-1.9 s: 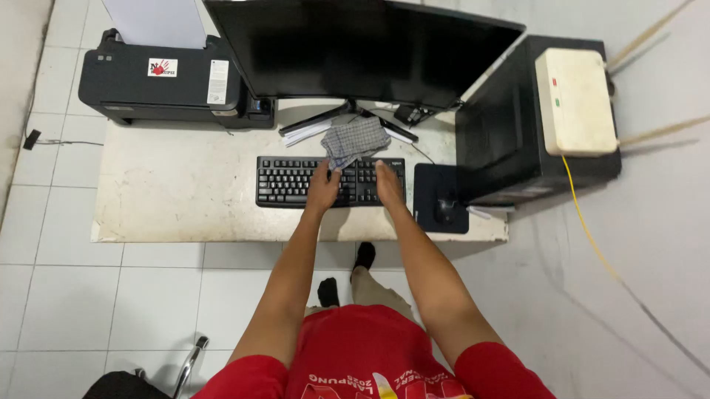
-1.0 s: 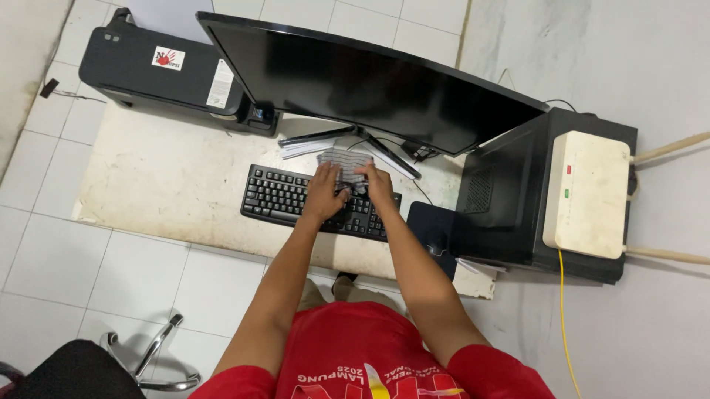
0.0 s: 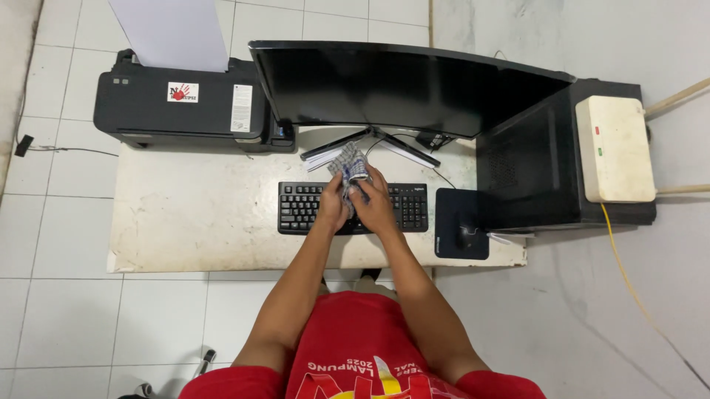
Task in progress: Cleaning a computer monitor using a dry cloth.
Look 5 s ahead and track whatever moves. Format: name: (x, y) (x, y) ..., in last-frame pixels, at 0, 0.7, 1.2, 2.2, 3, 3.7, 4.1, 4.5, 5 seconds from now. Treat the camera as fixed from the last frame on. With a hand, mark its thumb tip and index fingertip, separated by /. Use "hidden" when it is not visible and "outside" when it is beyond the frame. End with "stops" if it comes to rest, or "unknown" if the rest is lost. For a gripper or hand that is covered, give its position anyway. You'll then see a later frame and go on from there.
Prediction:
grey checkered cloth: (352, 170) (367, 178) (388, 176) (536, 146) (460, 70) (496, 105) (442, 84) (498, 111) (446, 87)
left hand: (339, 172)/(354, 169) (337, 170)/(346, 171) (367, 176)/(371, 174) (395, 151)/(396, 127) (390, 82)/(396, 55) (398, 71)/(401, 60) stops
right hand: (352, 191)/(356, 179) (397, 171)/(389, 181) (379, 181)/(368, 175) (505, 150)/(493, 141) (396, 111)/(405, 84) (477, 114)/(493, 105) (408, 106)/(414, 91) (491, 105)/(517, 101) (408, 104)/(419, 92)

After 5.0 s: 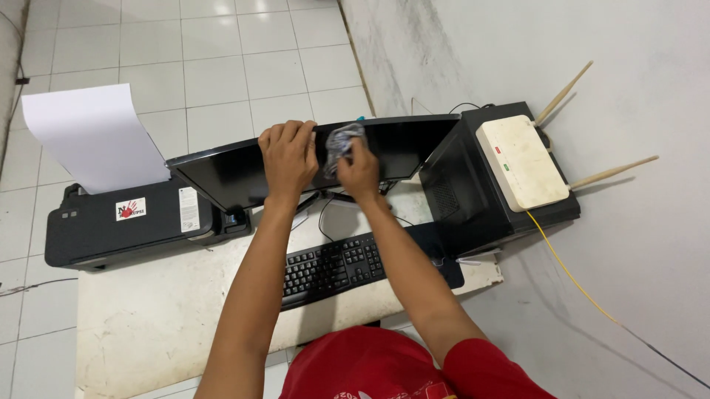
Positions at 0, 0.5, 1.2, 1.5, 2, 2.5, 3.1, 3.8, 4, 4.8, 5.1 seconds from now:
grey checkered cloth: (343, 145) (393, 141) (363, 158) (370, 152) (383, 139) (396, 141) (405, 124) (355, 127) (387, 126) (438, 144) (450, 130)
black curved monitor: (317, 158) (316, 159) (313, 162) (313, 162) (314, 160) (315, 159) (315, 158) (312, 160) (314, 161) (332, 158) (331, 161)
left hand: (313, 135)/(313, 125) (313, 134)/(312, 125) (311, 138)/(311, 126) (311, 137)/(310, 125) (311, 136)/(312, 125) (311, 136)/(312, 126) (312, 135)/(313, 126) (326, 131)/(311, 125) (328, 131)/(311, 129) (336, 131)/(319, 128) (338, 132)/(322, 131)
right hand: (339, 156)/(345, 143) (393, 138)/(404, 130) (355, 175)/(349, 164) (359, 164)/(354, 153) (371, 152)/(369, 144) (384, 154)/(387, 146) (396, 137)/(397, 129) (346, 146)/(349, 139) (380, 140)/(384, 138) (433, 155)/(439, 141) (450, 135)/(463, 114)

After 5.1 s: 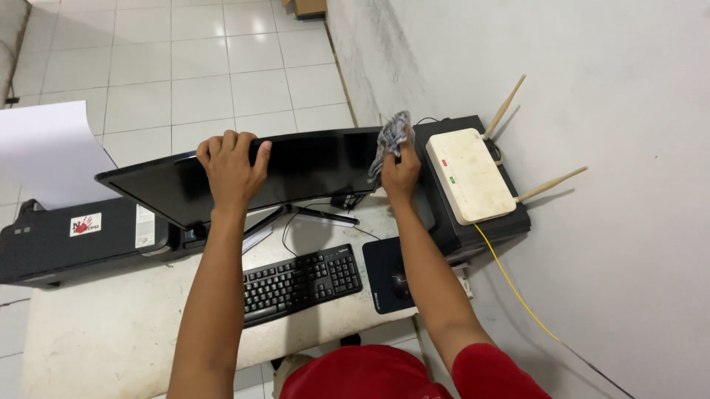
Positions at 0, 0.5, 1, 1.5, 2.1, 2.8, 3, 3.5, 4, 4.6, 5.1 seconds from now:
grey checkered cloth: (390, 142) (387, 154) (376, 178) (388, 155) (388, 147) (378, 152) (371, 175) (367, 158) (354, 162) (344, 172) (330, 183)
right hand: (392, 147)/(402, 125) (386, 152)/(391, 155) (382, 171)/(390, 180) (387, 154)/(392, 157) (388, 148)/(403, 131) (381, 153)/(388, 139) (371, 179)/(376, 165) (367, 161)/(370, 146) (360, 157)/(362, 142) (345, 170)/(346, 154) (333, 187)/(330, 172)

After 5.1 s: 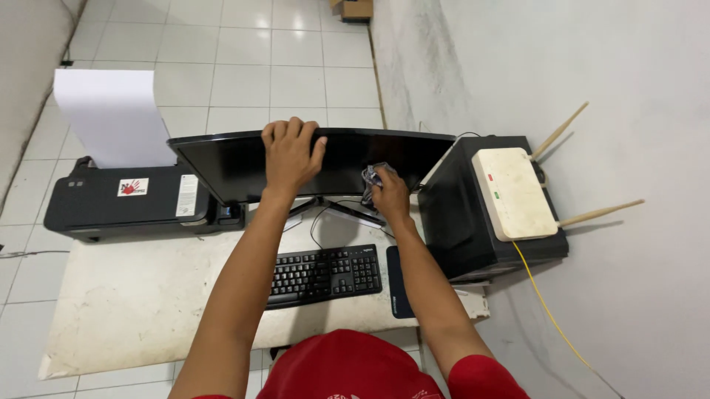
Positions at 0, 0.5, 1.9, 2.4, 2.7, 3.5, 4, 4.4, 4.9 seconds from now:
grey checkered cloth: (374, 180) (367, 161) (344, 155) (309, 141) (362, 141) (217, 138) (233, 143) (314, 135) (383, 136)
black curved monitor: (313, 164) (314, 167) (306, 164) (298, 163) (293, 162) (311, 164) (330, 166) (332, 159) (331, 157)
left hand: (323, 139)/(314, 129) (314, 158)/(315, 124) (189, 139)/(175, 122) (184, 137)/(188, 138) (185, 136)/(190, 136) (199, 137)/(196, 140) (187, 146)/(204, 146) (186, 142)/(204, 143) (187, 140)/(218, 141)
right hand: (375, 184)/(376, 169) (367, 166)/(367, 149) (346, 152)/(353, 138) (315, 134)/(323, 125) (365, 131)/(374, 128) (212, 156)/(210, 139) (230, 163)/(224, 138) (312, 147)/(314, 129) (377, 139)/(388, 128)

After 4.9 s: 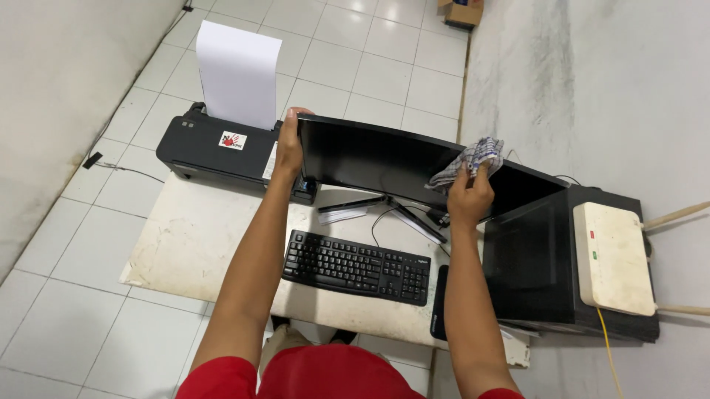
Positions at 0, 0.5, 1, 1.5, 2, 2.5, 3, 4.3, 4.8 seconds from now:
grey checkered cloth: (470, 162) (368, 139) (311, 129) (313, 138) (312, 146) (400, 166) (322, 147) (329, 149) (452, 185)
right hand: (464, 163)/(477, 156) (363, 149)/(368, 146) (308, 146)/(303, 133) (311, 155)/(304, 136) (307, 156)/(305, 140) (403, 170)/(407, 158) (318, 154)/(323, 139) (319, 157)/(320, 140) (453, 178)/(466, 174)

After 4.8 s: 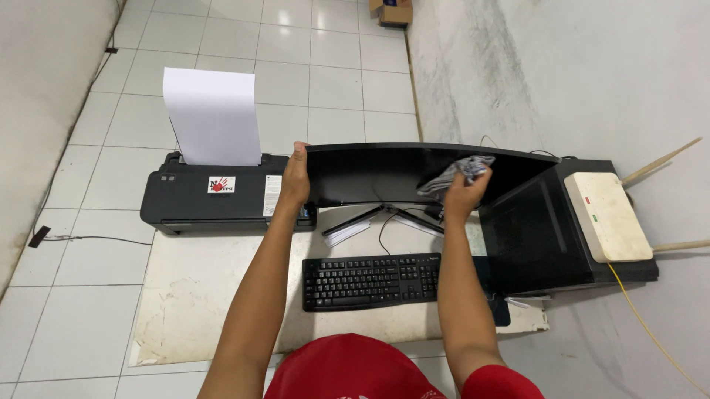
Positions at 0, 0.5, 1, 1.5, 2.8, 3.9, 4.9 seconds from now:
grey checkered cloth: (458, 175) (357, 174) (382, 160) (426, 167) (333, 176) (333, 198) (332, 190)
black curved monitor: (413, 176) (416, 176) (413, 177) (411, 176) (428, 176) (435, 171) (436, 171)
left hand: (296, 145)/(310, 148) (300, 149)/(305, 148) (297, 147)/(304, 149) (292, 148)/(309, 151) (322, 161)/(310, 147) (322, 186)/(312, 173) (323, 176)/(315, 165)
right hand: (458, 169)/(469, 162) (353, 183)/(356, 167) (372, 170)/(375, 155) (424, 165)/(443, 154) (367, 151)/(367, 131) (372, 171)/(374, 133) (374, 173)/(373, 134)

